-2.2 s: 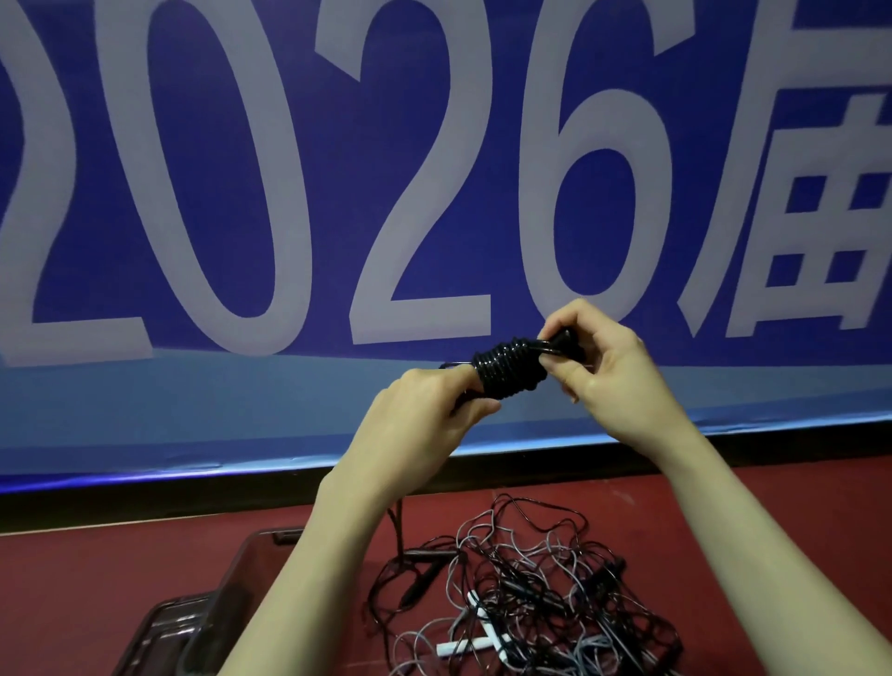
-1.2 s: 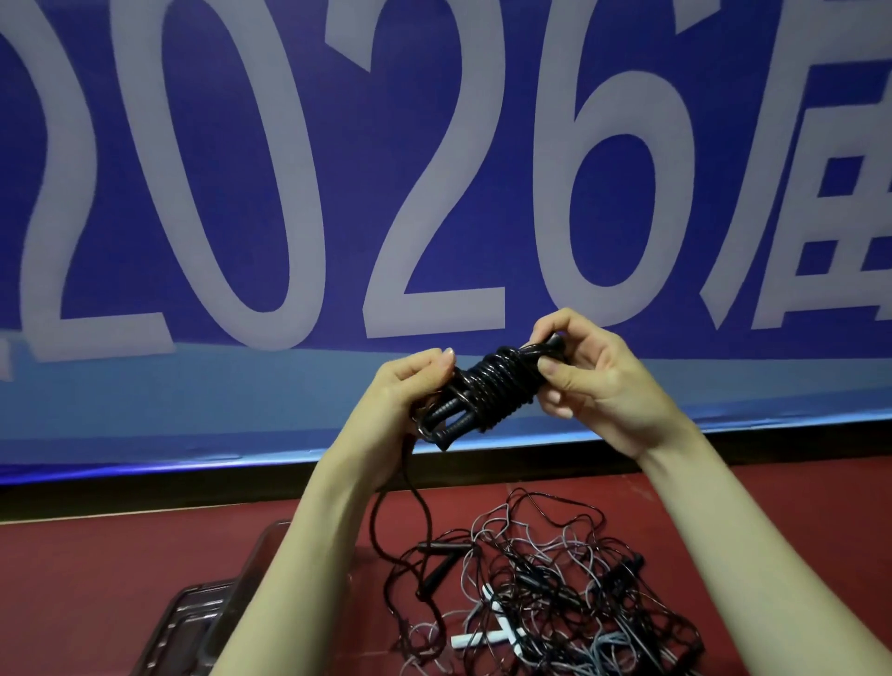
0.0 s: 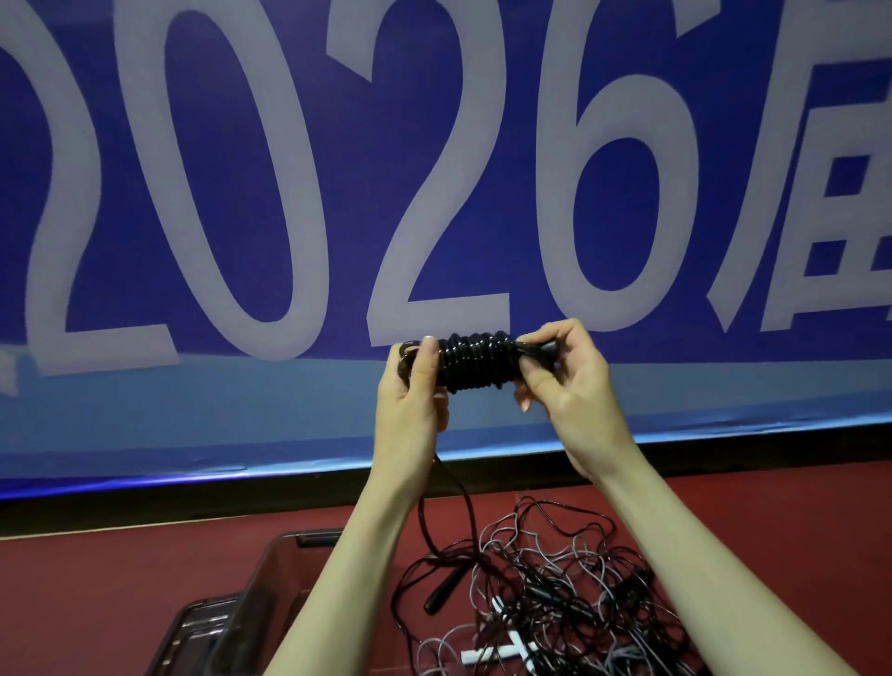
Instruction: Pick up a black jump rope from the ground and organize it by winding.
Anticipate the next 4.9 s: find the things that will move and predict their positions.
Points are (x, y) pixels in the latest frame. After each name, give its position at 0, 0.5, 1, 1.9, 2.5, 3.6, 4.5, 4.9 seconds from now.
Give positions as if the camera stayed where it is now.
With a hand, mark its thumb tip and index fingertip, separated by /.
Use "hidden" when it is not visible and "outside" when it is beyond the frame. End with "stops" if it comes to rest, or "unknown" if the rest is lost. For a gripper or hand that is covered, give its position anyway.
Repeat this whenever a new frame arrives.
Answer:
black jump rope: (478, 361) (477, 391) (477, 402) (471, 410) (465, 407) (529, 393) (530, 387) (526, 422)
left hand: (433, 337)/(435, 370) (429, 348)/(443, 395) (427, 354)/(426, 409) (408, 365)/(417, 421) (431, 372)/(425, 409) (479, 400)/(492, 390) (503, 420)/(505, 452) (519, 427)/(493, 422)
right hand: (517, 358)/(525, 349) (477, 413)/(475, 370) (507, 405)/(516, 398) (469, 425)/(469, 383) (454, 430)/(483, 400) (538, 371)/(558, 393) (563, 348)/(580, 395) (547, 376)/(572, 412)

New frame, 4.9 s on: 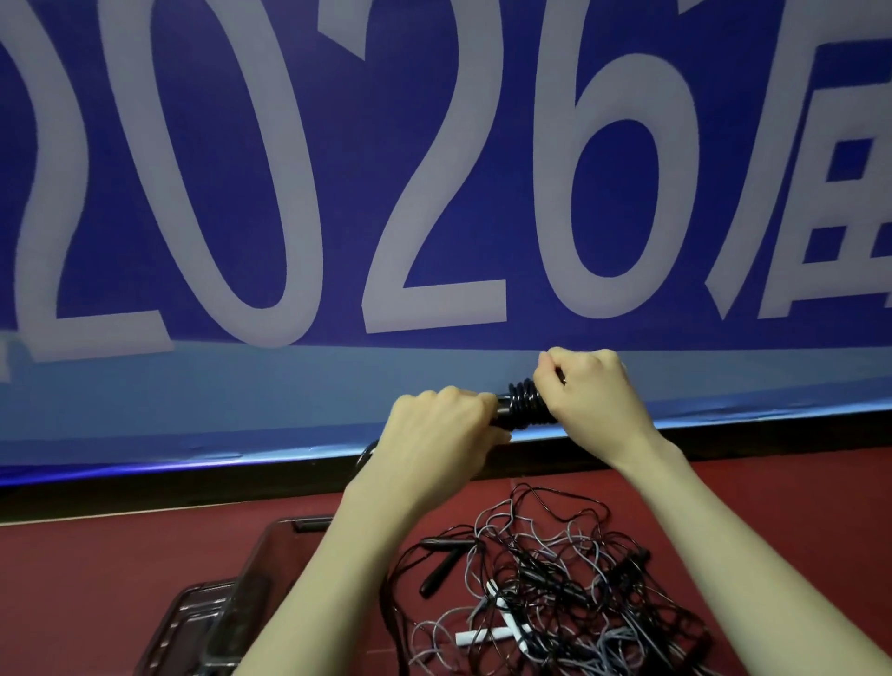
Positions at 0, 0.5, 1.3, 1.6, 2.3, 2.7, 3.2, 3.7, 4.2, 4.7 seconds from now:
black jump rope: (519, 404) (520, 457) (550, 374) (560, 376) (537, 439) (525, 401) (533, 369) (554, 365) (550, 387) (552, 440)
left hand: (511, 409)/(486, 405) (516, 475)/(482, 459) (537, 419)/(537, 447) (515, 418)/(513, 428) (532, 462)/(491, 461) (481, 357)/(476, 428) (490, 378)/(499, 401) (521, 389)/(542, 413) (519, 403)/(494, 414) (521, 446)/(508, 460)
right hand: (541, 359)/(565, 394) (515, 405)/(563, 426) (574, 349)/(601, 376) (594, 334)/(615, 375) (532, 387)/(582, 408) (530, 345)/(542, 395) (563, 337)/(572, 378) (601, 318)/(605, 368) (578, 335)/(600, 375) (548, 385)/(598, 405)

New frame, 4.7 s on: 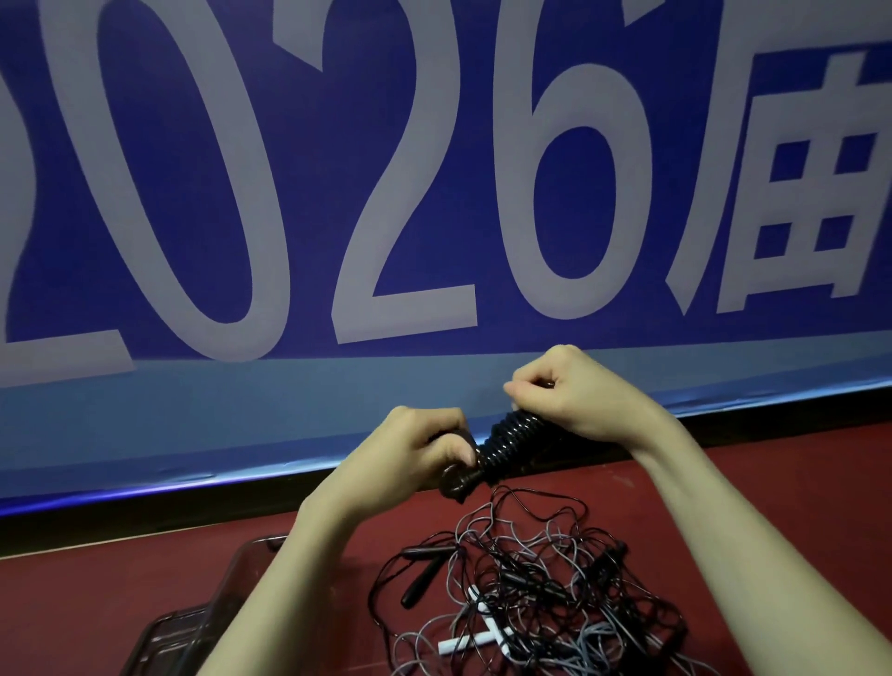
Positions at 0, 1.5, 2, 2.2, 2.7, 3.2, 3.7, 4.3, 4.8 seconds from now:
black jump rope: (510, 442) (506, 422) (497, 382) (510, 365) (461, 390) (452, 404) (444, 406) (449, 406) (451, 386)
left hand: (479, 449)/(466, 464) (464, 434)/(444, 435) (430, 360)/(438, 384) (440, 373)/(461, 362) (399, 379)/(417, 367) (403, 369)/(406, 366) (402, 366)/(407, 384) (375, 353)/(407, 351) (370, 351)/(393, 343)
right hand: (505, 387)/(554, 405) (511, 368)/(553, 395) (517, 350)/(525, 389) (549, 329)/(552, 372) (455, 398)/(459, 365) (450, 443)/(414, 352) (440, 439)/(415, 370) (434, 437)/(413, 351) (441, 398)/(421, 341)

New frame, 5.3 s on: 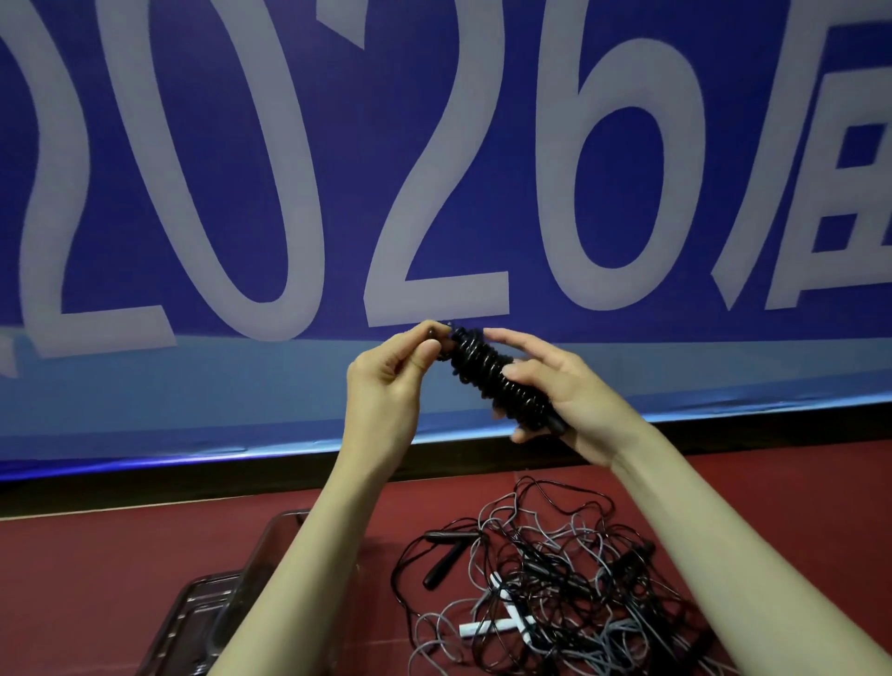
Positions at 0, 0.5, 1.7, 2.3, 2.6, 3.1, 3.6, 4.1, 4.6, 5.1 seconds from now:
black jump rope: (502, 381) (486, 365) (473, 371) (472, 376) (470, 390) (473, 394) (475, 398) (475, 421) (483, 405) (476, 410)
left hand: (435, 342)/(455, 338) (413, 326)/(406, 310) (417, 346)/(420, 345) (417, 347)/(422, 346) (426, 362)/(424, 359) (420, 366)/(412, 354) (413, 382)/(408, 366) (415, 381)/(421, 379) (424, 399)/(422, 413) (417, 412)/(413, 414)
right hand: (498, 370)/(480, 335) (460, 388)/(469, 318) (500, 403)/(463, 336) (497, 407)/(462, 341) (486, 420)/(453, 352) (478, 419)/(450, 355) (487, 423)/(458, 363) (470, 452)/(442, 354) (482, 431)/(450, 360) (474, 427)/(443, 369)

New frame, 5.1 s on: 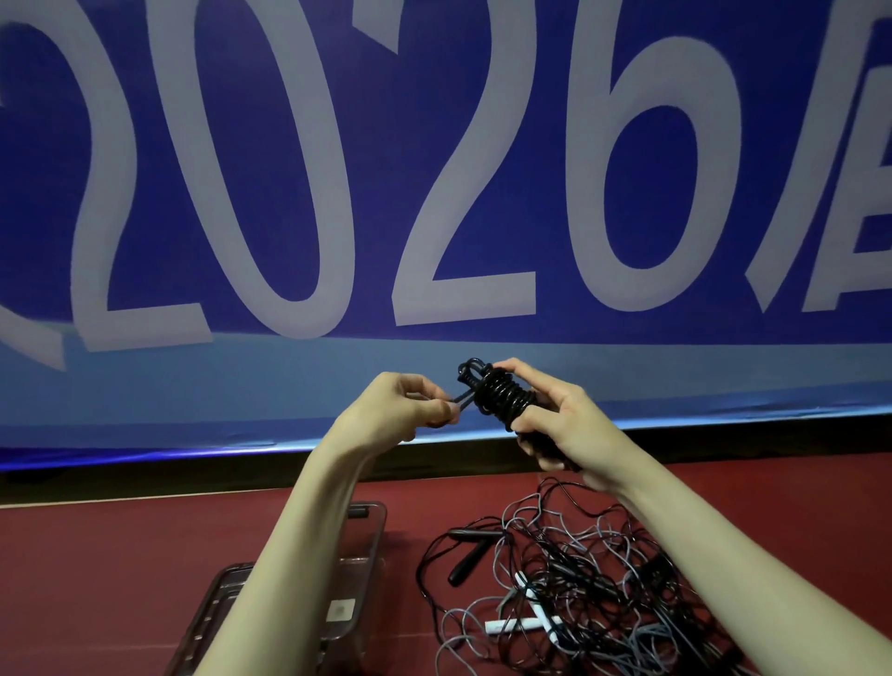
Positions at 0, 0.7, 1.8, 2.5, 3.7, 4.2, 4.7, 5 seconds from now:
black jump rope: (516, 407) (541, 391) (519, 361) (514, 370) (513, 370) (508, 378) stops
left hand: (457, 407)/(452, 409) (460, 359)/(449, 332) (455, 334)/(456, 307) (444, 342)/(452, 320) (454, 334)/(473, 341) (451, 348)/(459, 348) (455, 348)/(471, 354) (458, 344)/(453, 341)
right hand: (512, 423)/(483, 366) (536, 403)/(501, 348) (514, 385)/(499, 313) (515, 393)/(502, 318) (532, 403)/(490, 342) (524, 407)/(487, 348) (519, 406)/(484, 348) (519, 406)/(486, 325)

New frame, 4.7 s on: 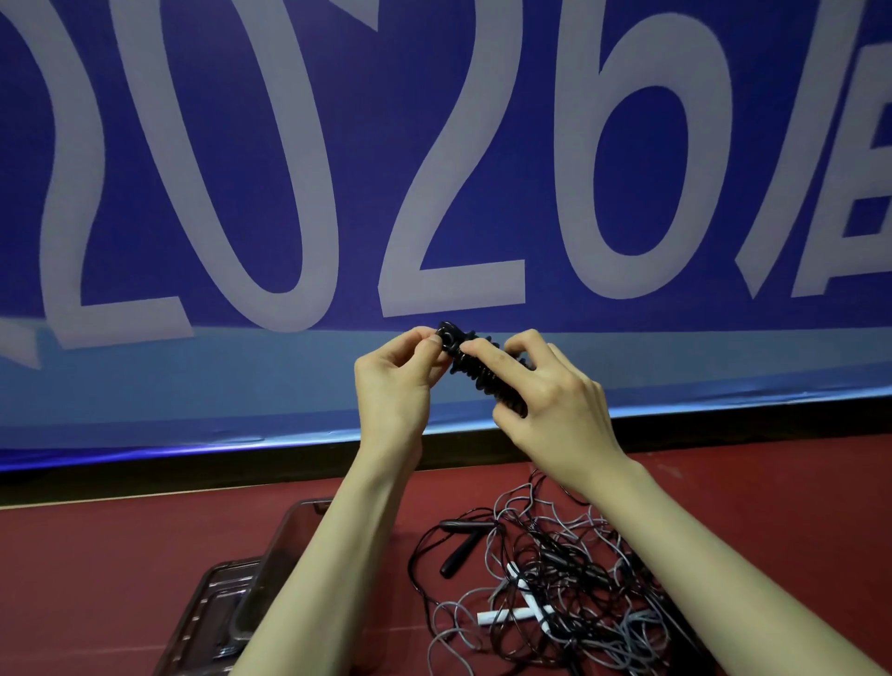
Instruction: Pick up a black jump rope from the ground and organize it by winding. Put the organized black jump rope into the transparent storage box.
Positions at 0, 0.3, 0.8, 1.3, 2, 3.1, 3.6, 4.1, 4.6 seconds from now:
black jump rope: (493, 374) (494, 371) (498, 377) (493, 394) (490, 400) (361, 503) (286, 590) (277, 620) (307, 655)
transparent storage box: (288, 569) (288, 569) (288, 569) (288, 569) (288, 569) (288, 569) (288, 569) (271, 614) (264, 674)
left hand: (438, 339)/(454, 345) (441, 335)/(436, 332) (445, 344)/(459, 330) (435, 355)/(440, 347) (419, 366)/(423, 368) (334, 526)/(347, 480) (257, 607)/(265, 576) (248, 638)/(256, 606) (279, 666)/(280, 641)
right hand: (506, 398)/(468, 338) (506, 398)/(470, 315) (495, 411)/(468, 335) (491, 428)/(459, 358) (502, 426)/(484, 376) (371, 526)/(376, 485) (323, 601)/(344, 546) (359, 659)/(354, 648) outside

